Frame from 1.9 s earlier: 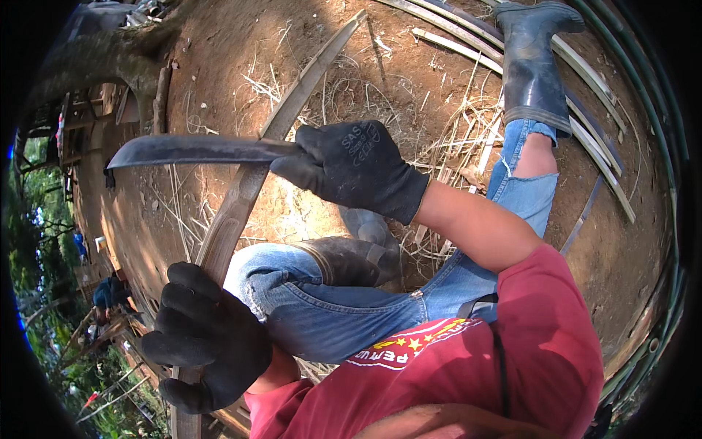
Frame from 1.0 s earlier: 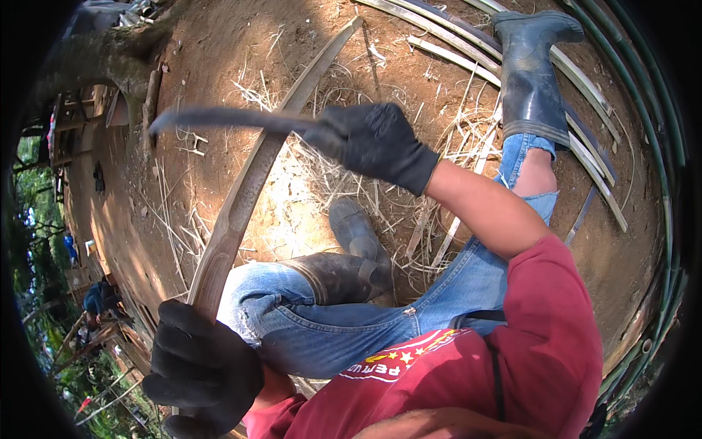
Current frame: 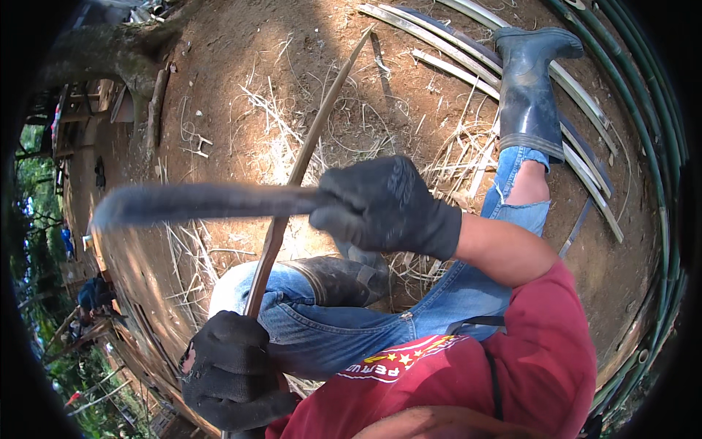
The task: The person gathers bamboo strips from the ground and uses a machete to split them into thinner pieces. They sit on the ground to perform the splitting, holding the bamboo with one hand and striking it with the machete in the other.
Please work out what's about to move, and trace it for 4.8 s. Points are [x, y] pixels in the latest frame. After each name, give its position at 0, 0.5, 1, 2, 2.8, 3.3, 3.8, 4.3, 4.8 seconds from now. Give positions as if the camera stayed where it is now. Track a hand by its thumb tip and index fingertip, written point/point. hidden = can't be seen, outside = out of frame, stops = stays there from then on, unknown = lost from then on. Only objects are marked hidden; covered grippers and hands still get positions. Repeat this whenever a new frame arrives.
machete with wooden handle: [274, 201] [323, 102] [312, 88] [344, 53] [365, 49] [364, 50] [333, 69] [402, 44] [360, 39]
long split bamboo strip: [294, 181] [283, 188] [252, 167] [251, 153] [258, 140] [247, 169] [278, 170] [233, 160] [235, 162]
left hand: [190, 423]/[226, 391] [189, 421]/[225, 388] [155, 403]/[180, 375] [121, 372]/[141, 357] [108, 374]/[139, 353] [133, 396]/[163, 378] outside/[236, 406] [108, 436]/[104, 422] [108, 418]/[119, 400]
right hand: [320, 197]/[343, 182] [354, 127]/[366, 130] [338, 100]/[358, 112] [347, 74]/[369, 83] [365, 67]/[382, 76] [370, 61]/[387, 73] [353, 100]/[376, 98] [399, 42]/[396, 56] [357, 35]/[357, 55]

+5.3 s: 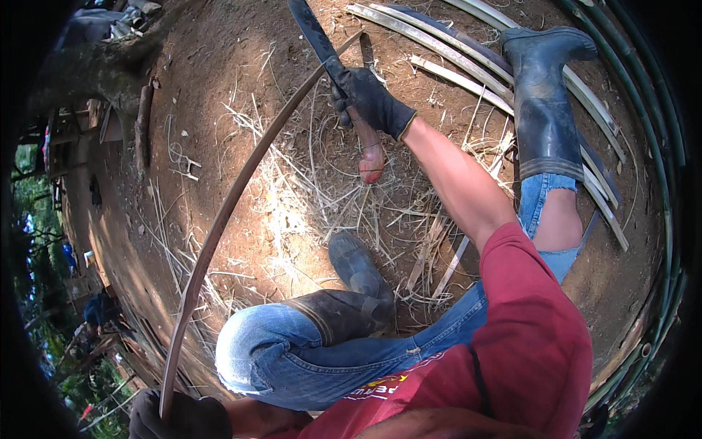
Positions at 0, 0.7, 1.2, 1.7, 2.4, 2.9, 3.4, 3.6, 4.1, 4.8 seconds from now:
machete with wooden handle: [333, 66] [196, 284] [241, 143] [299, 101] [299, 83] [208, 247] [219, 209] [293, 99] [339, 61] [355, 64]
long split bamboo strip: [222, 217] [179, 269] [172, 315] [191, 247] [204, 244] [192, 305] [213, 287] [214, 263] [219, 240] [225, 215]
left hand: outside [123, 435]/[138, 426] outside/[147, 433] [128, 435]/[136, 420] outside outside outside outside outside outside
right hand: [332, 65]/[336, 94] [215, 297]/[247, 283] [250, 162]/[273, 186] [299, 104]/[314, 137] [297, 88]/[313, 117] [219, 292]/[227, 253] [293, 219]/[238, 189] [344, 116]/[314, 90] [354, 82]/[349, 60] [374, 78]/[374, 69]

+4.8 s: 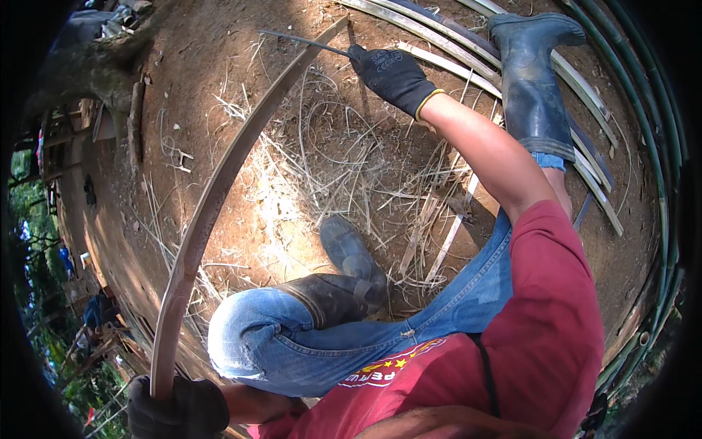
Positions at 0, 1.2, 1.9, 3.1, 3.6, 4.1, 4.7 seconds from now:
machete with wooden handle: [338, 52] [347, 31] [352, 41] [343, 112] [367, 132] [384, 120] [233, 256]
long split bamboo strip: [212, 200] [212, 196] [191, 243] [173, 285] [160, 281] [162, 243] [225, 340]
left hand: outside outside outside outside/[123, 415] [134, 433]/[115, 402] [126, 408]/[119, 385] outside
right hand: [357, 64]/[357, 56] [370, 43]/[370, 43] [361, 58]/[363, 50] [319, 134]/[311, 130] [357, 148]/[346, 140] [373, 130]/[358, 123] [280, 277]/[275, 243]

